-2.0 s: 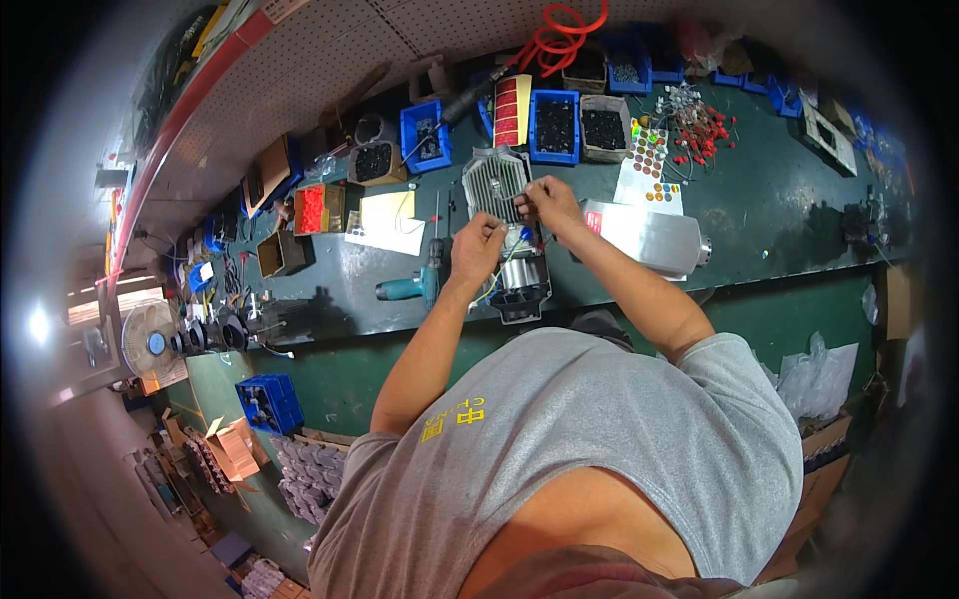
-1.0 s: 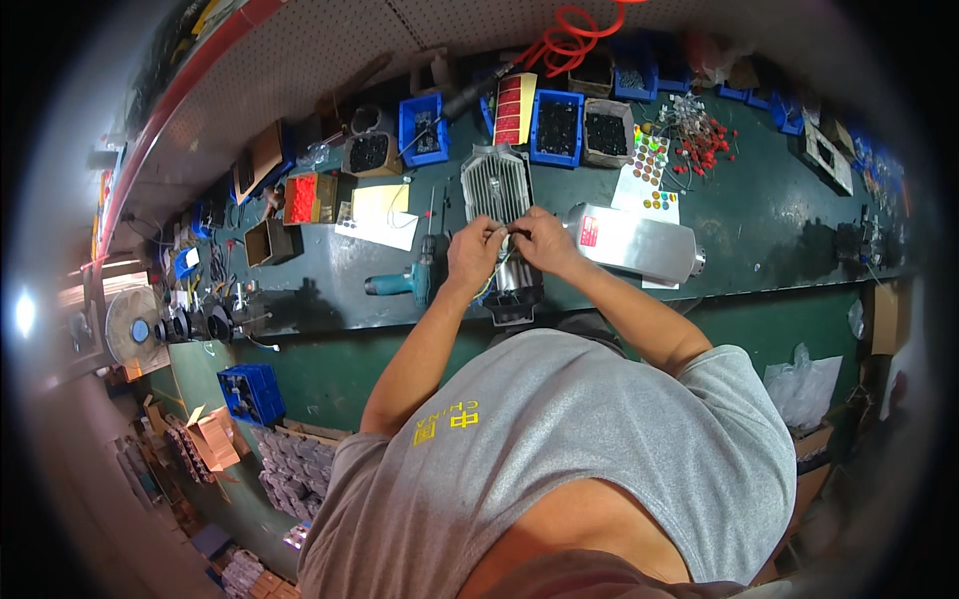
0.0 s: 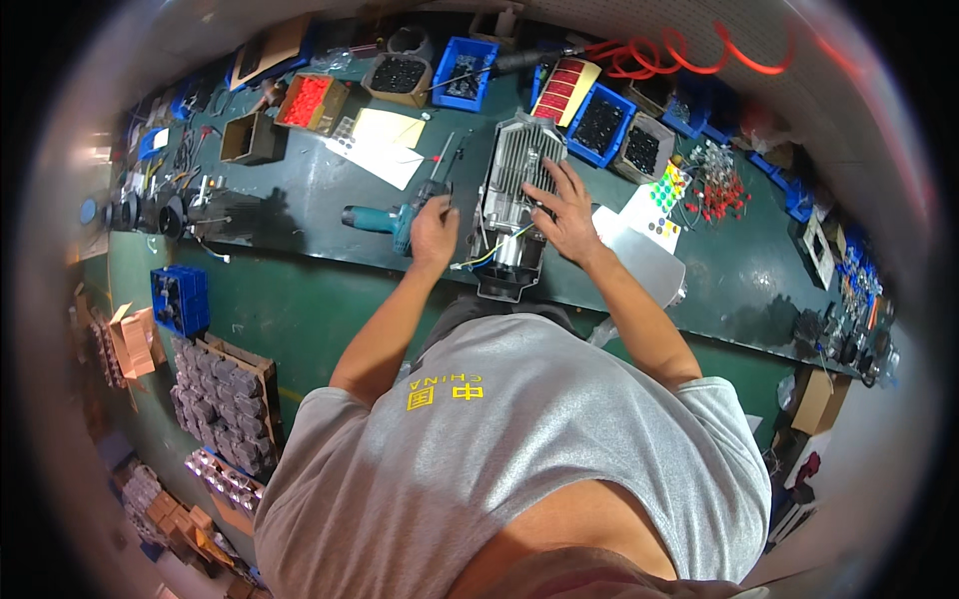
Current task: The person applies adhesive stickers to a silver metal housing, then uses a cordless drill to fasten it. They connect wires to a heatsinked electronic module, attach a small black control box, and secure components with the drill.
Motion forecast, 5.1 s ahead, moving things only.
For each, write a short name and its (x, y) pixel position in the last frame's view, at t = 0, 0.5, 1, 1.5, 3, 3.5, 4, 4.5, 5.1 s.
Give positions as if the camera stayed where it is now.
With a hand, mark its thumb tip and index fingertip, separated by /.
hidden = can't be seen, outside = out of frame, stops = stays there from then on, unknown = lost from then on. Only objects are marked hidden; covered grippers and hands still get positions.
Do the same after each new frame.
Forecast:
silver open-end wrench: (453, 187) (445, 205) (435, 210) (469, 250) (509, 233) stops
left hand: (458, 213)/(452, 202) (445, 224)/(441, 218) (444, 208)/(436, 211) (481, 248)/(485, 219) (509, 246)/(510, 228) (506, 247)/(505, 228) (506, 245)/(505, 225) (510, 244)/(507, 225) (506, 235)/(511, 227)

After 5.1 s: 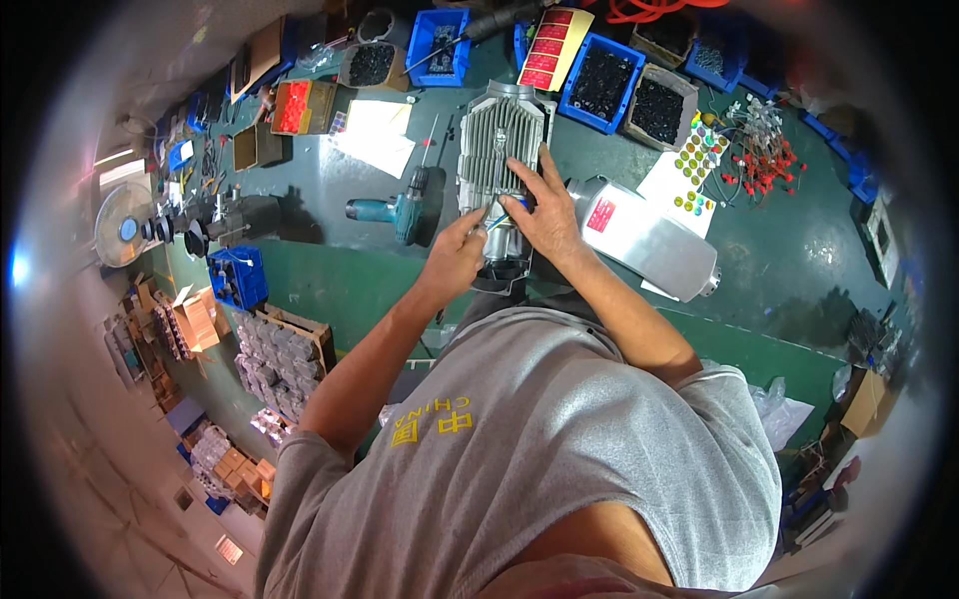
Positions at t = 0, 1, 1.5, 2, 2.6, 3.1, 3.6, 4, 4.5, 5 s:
silver open-end wrench: (477, 232) (479, 230) (480, 233) (478, 234) (475, 235) (484, 223) (491, 214) (489, 220) (442, 239) (378, 210)
left hand: (483, 231)/(493, 218) (487, 237)/(480, 238) (487, 241)/(483, 235) (484, 242)/(479, 238) (478, 245)/(474, 224) (481, 231)/(480, 215) (489, 222)/(483, 213) (492, 232)/(485, 210) (452, 247)/(444, 232) (372, 197)/(373, 199)
right hand: (511, 199)/(514, 160) (518, 203)/(514, 159) (525, 198)/(533, 197) (523, 202)/(528, 203) (504, 235)/(499, 222) (499, 238)/(491, 225) (494, 238)/(484, 227) (493, 234)/(491, 232) (509, 245)/(503, 230) (597, 267)/(593, 269)

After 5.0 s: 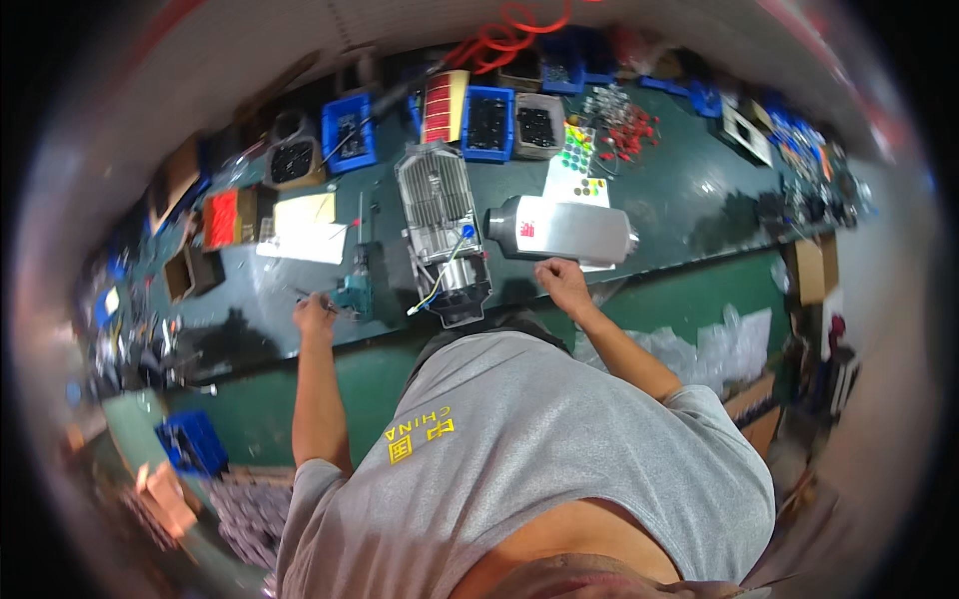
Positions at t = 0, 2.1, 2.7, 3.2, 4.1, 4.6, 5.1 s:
silver open-end wrench: (324, 304) hidden hidden hidden hidden (290, 299) (290, 299)
small black control box with cable: hidden (559, 486) (559, 486) (557, 483) (616, 468) (472, 405) (467, 372)
left hand: (315, 292)/(316, 294) (551, 302)/(555, 296) (546, 355)/(552, 351) (512, 379)/(514, 371) (605, 440)/(605, 426) (491, 358)/(499, 342) (430, 317)/(432, 321)
right hand: (540, 270)/(538, 276) (564, 427)/(560, 427) (500, 453)/(496, 452) (546, 472)/(550, 474) (596, 461)/(607, 469) (512, 387)/(524, 377) (435, 334)/(422, 304)

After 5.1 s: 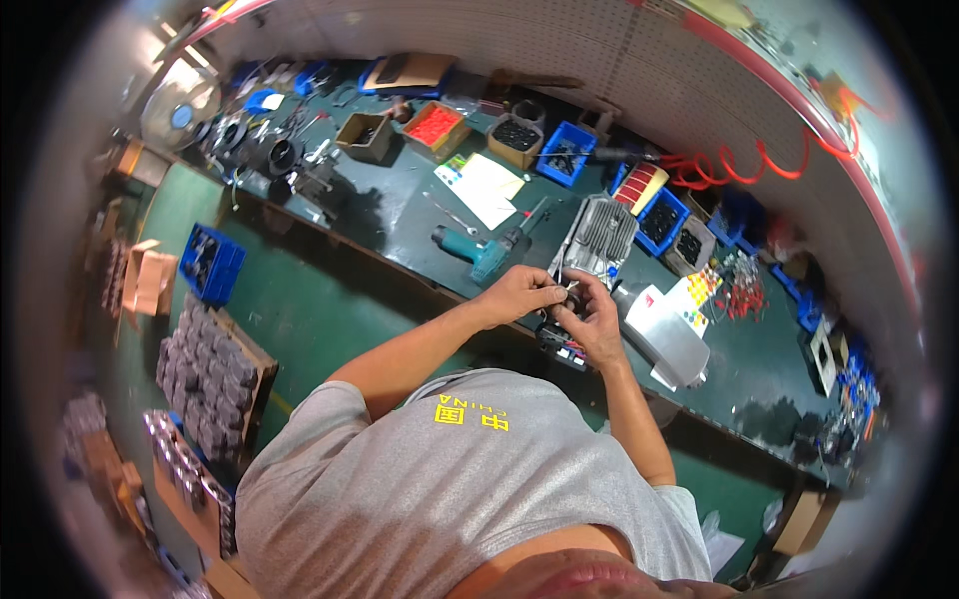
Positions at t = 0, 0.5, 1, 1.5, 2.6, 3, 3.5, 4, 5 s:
small black control box with cable: (568, 344) (568, 327) (570, 285) (551, 311) (513, 253) (513, 259) (486, 237) (501, 234) (537, 319)
left hand: (564, 293)/(557, 301) (546, 278)/(534, 274) (539, 217)/(530, 222) (534, 223)/(510, 227) (514, 255)/(514, 244) (513, 258)/(516, 257) (490, 224)/(485, 236) (515, 231)/(503, 233) (530, 294)/(548, 305)
right hand: (556, 308)/(563, 282) (571, 280)/(572, 283) (538, 239)/(541, 204) (542, 260)/(540, 276) (563, 275)/(553, 258) (557, 284)/(557, 266) (554, 286)/(554, 270) (534, 293)/(538, 279) (574, 313)/(563, 307)

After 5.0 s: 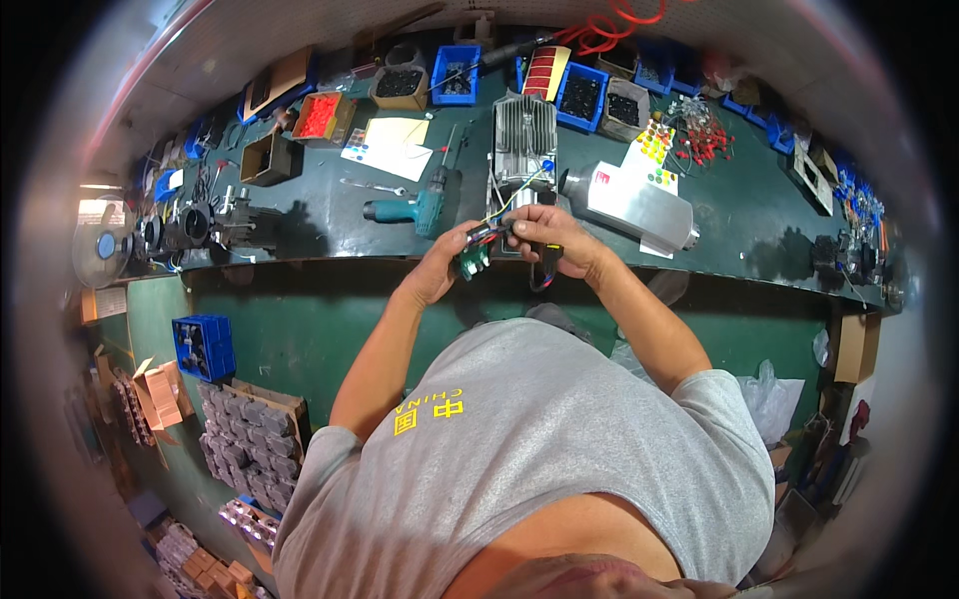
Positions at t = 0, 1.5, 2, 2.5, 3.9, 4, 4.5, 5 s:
small black control box with cable: (477, 250) (457, 261) (460, 250) (466, 219) (473, 215) (474, 215) (479, 217) (489, 221)
blue-capped sensor wire with white plug: (517, 192) (509, 201) (481, 189) (493, 186) (488, 200) (489, 200) (491, 201) (499, 207)
left hand: (463, 227)/(491, 228) (468, 281)/(461, 239) (473, 273)/(466, 227) (477, 241)/(468, 191) (480, 240)/(475, 191) (480, 239)/(475, 190) (484, 244)/(480, 195) (489, 249)/(485, 191)
right hand: (517, 225)/(505, 224) (506, 221)/(502, 216) (476, 194)/(480, 198) (493, 175)/(487, 188) (496, 211)/(489, 206) (497, 209)/(491, 205) (500, 211)/(494, 206) (505, 218)/(504, 217)

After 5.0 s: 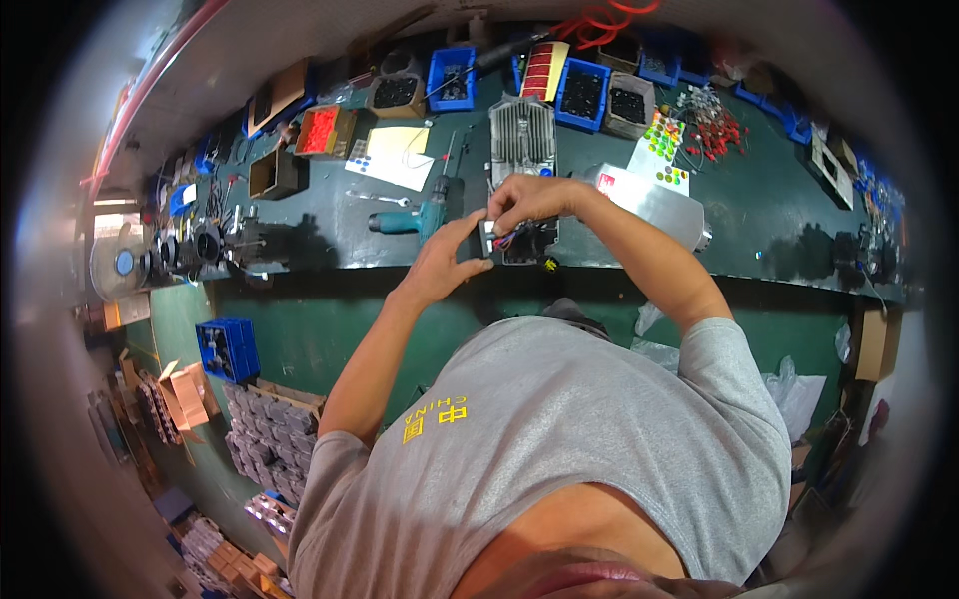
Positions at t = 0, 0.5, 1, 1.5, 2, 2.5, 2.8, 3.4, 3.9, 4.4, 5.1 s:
small black control box with cable: (484, 238) (485, 271) (509, 252) (599, 204) (590, 202) (577, 205) (567, 204) (575, 215) (572, 216) (566, 215) (560, 216)
thin wire with red plug: hidden hidden (562, 174) (572, 171) (568, 176) (554, 181) (543, 184) hidden hidden hidden hidden
thin wire with small white plug: hidden hidden hidden hidden hidden hidden hidden (487, 199) (496, 180) (535, 217) (535, 211)
left hand: (485, 266)/(479, 208) (525, 208)/(535, 186) (568, 179)/(571, 171) (568, 182)/(574, 171) (561, 184)/(569, 179) (548, 191)/(556, 182) (539, 193)/(554, 172) (485, 193)/(487, 198) (499, 179)/(495, 174) (529, 217)/(538, 209) (534, 218)/(531, 212)
right hand: (499, 235)/(500, 233) (485, 265)/(497, 259) (525, 254)/(519, 243) (612, 191)/(601, 212) (604, 189)/(588, 207) (590, 189)/(573, 208) (580, 191)/(567, 218) (585, 195)/(574, 218) (579, 201)/(574, 223) (574, 201)/(568, 220) (569, 202)/(560, 216)

